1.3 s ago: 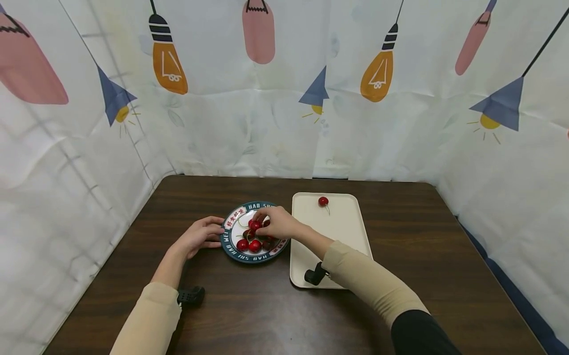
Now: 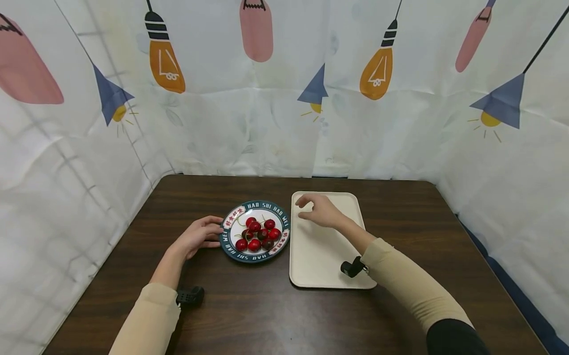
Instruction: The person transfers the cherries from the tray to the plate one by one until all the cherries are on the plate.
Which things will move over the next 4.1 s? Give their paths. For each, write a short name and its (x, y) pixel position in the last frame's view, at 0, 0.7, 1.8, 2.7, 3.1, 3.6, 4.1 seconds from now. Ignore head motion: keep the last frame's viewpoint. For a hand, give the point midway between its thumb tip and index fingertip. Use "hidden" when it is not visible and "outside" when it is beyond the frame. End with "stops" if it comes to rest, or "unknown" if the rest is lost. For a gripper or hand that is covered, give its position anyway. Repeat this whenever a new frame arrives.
red cherry: hidden (324, 200) (322, 199) (319, 200) (310, 200) (296, 203) (275, 210)
right hand: (289, 212) (308, 202) (313, 200) (308, 202) (299, 202) (285, 205) (263, 214)

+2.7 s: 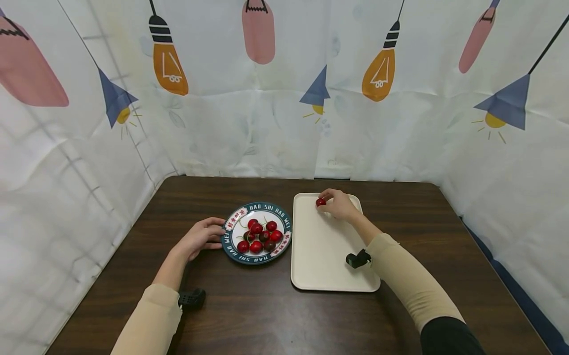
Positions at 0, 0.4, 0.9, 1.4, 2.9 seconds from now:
red cherry: (321, 202) (311, 202) (298, 205) (276, 212) (260, 215)
right hand: (311, 204) (301, 204) (287, 207) (265, 215) (253, 209)

